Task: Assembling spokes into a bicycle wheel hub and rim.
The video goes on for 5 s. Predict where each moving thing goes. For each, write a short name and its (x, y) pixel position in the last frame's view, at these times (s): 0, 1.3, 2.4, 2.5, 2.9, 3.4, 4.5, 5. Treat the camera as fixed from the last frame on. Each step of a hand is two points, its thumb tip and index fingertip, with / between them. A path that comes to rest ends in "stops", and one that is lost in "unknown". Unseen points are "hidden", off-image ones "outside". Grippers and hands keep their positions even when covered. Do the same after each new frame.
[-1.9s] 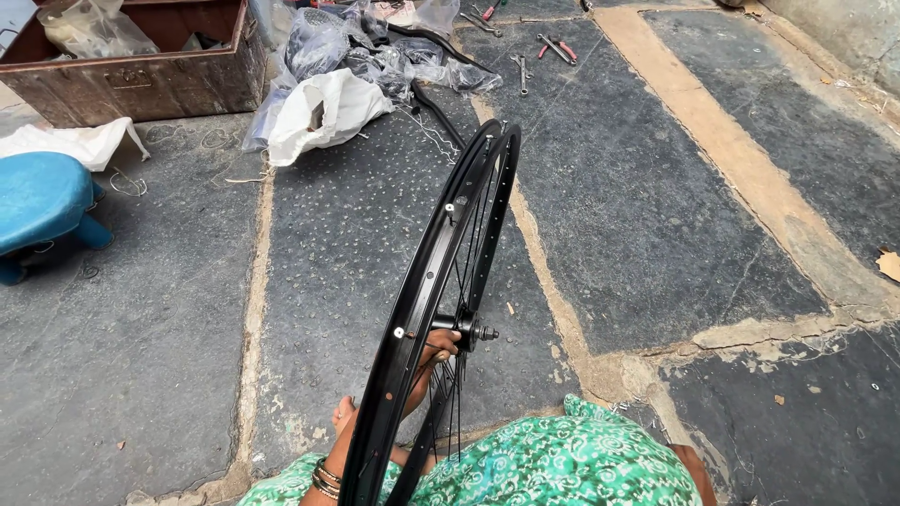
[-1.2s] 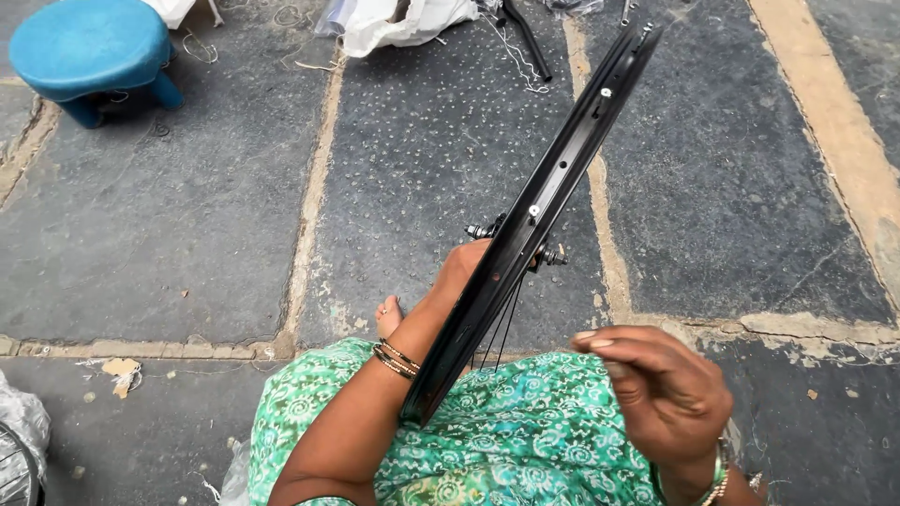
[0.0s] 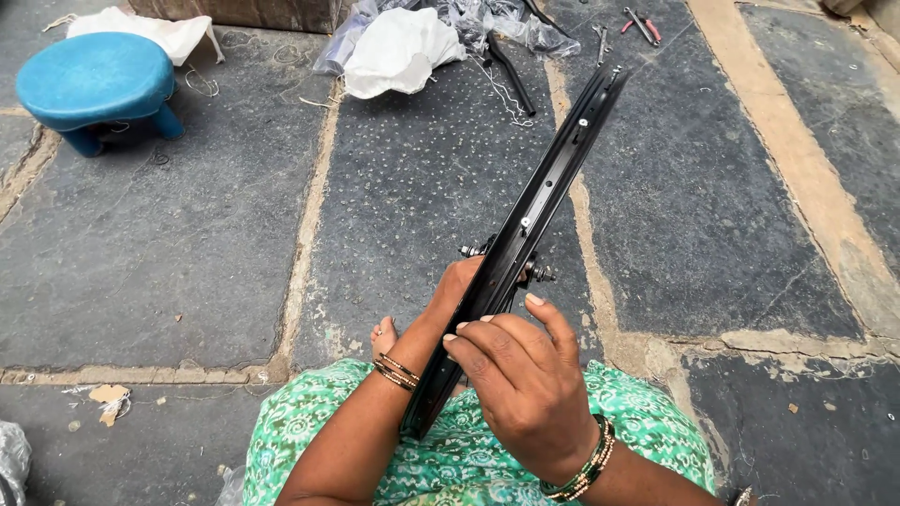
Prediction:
black bicycle wheel with hub and spokes: (509, 256) (513, 257) (520, 259) (523, 260) (523, 264) stops
left hand: (507, 285)/(519, 272) (522, 288)/(528, 275) (526, 294)/(535, 280) (524, 295)/(533, 282) (518, 297)/(532, 282) (513, 298)/(514, 293) (513, 301)/(510, 297) (508, 297)/(502, 300)
right hand: (473, 353)/(450, 340) (444, 360)/(453, 348) (447, 364)/(464, 359) (448, 368)/(464, 354) (444, 375)/(462, 356) (438, 412)/(487, 320) (459, 374)/(469, 370) (445, 374)/(464, 368)

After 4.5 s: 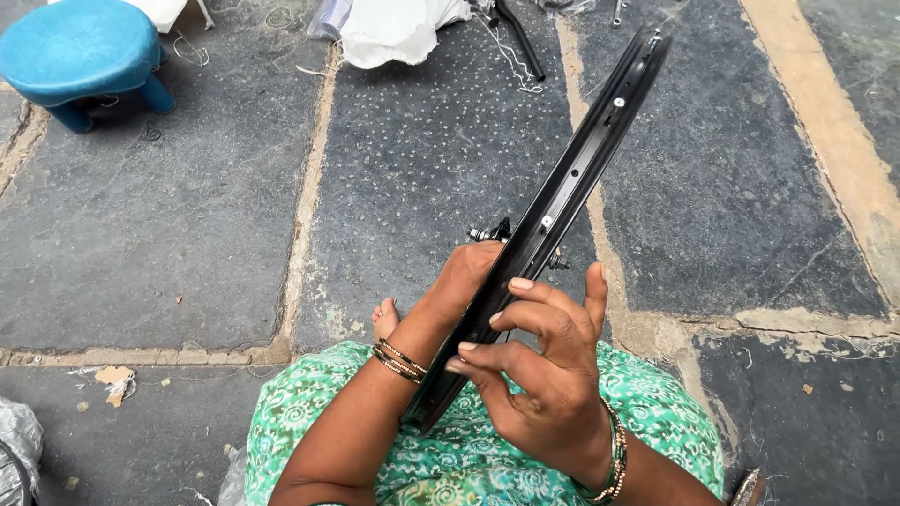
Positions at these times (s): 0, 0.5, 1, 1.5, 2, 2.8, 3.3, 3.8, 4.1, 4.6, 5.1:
black bicycle wheel with hub and spokes: (532, 242) (527, 242) (524, 237) (548, 229) (561, 210) (534, 184) (527, 183) (533, 177) (534, 178) (533, 188) (529, 188)
left hand: (515, 277)/(512, 273) (510, 274)/(504, 277) (507, 268)/(508, 266) (450, 359)/(419, 304) (499, 244)/(476, 188) (492, 224)/(465, 174) (496, 243)/(470, 187) (494, 242)/(467, 189) (493, 241)/(467, 187) (494, 242)/(471, 189) (487, 240)/(460, 187)
right hand: (453, 365)/(462, 362) (439, 364)/(458, 359) (438, 349)/(455, 342) (447, 304)/(466, 249) (509, 332)/(521, 297) (455, 194)/(462, 169) (439, 166)/(477, 129) (446, 148)/(477, 119) (445, 206)/(464, 178) (494, 234)/(490, 227) (482, 234)/(486, 226)

